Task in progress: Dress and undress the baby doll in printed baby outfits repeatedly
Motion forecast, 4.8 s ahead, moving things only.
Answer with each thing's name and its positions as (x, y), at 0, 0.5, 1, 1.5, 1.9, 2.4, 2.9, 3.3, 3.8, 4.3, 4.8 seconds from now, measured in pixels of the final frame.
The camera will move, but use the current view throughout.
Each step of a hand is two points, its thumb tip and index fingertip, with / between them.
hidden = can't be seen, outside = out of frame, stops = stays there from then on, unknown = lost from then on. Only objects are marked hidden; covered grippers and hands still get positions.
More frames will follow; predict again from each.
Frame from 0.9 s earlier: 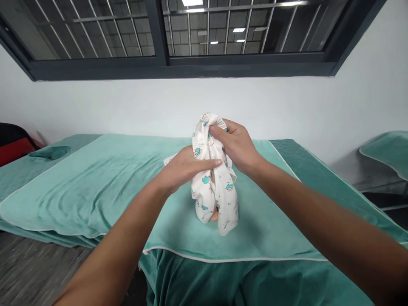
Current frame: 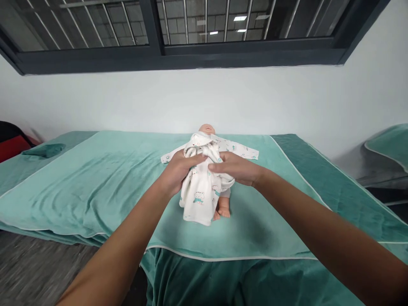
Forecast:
white printed baby pants: (204, 180) (211, 183) (218, 190) (218, 228) (221, 223) (213, 198) (211, 192) (208, 193) (205, 197) (208, 197) (202, 195)
left hand: (211, 155)/(211, 152) (210, 152)/(214, 146) (223, 171)/(224, 167) (229, 206)/(230, 204) (234, 197)/(234, 196) (218, 185)/(220, 178) (213, 173)/(209, 173) (214, 172)/(209, 176) (205, 169)/(202, 172) (205, 176)/(205, 175) (199, 167)/(200, 172)
right hand: (205, 164)/(201, 167) (219, 143)/(212, 147) (230, 148)/(219, 151) (228, 206)/(223, 202) (233, 200)/(229, 193) (232, 178)/(237, 182) (229, 177)/(229, 173) (211, 173)/(218, 175) (202, 182)/(202, 180) (205, 174)/(208, 172) (202, 176)/(202, 176)

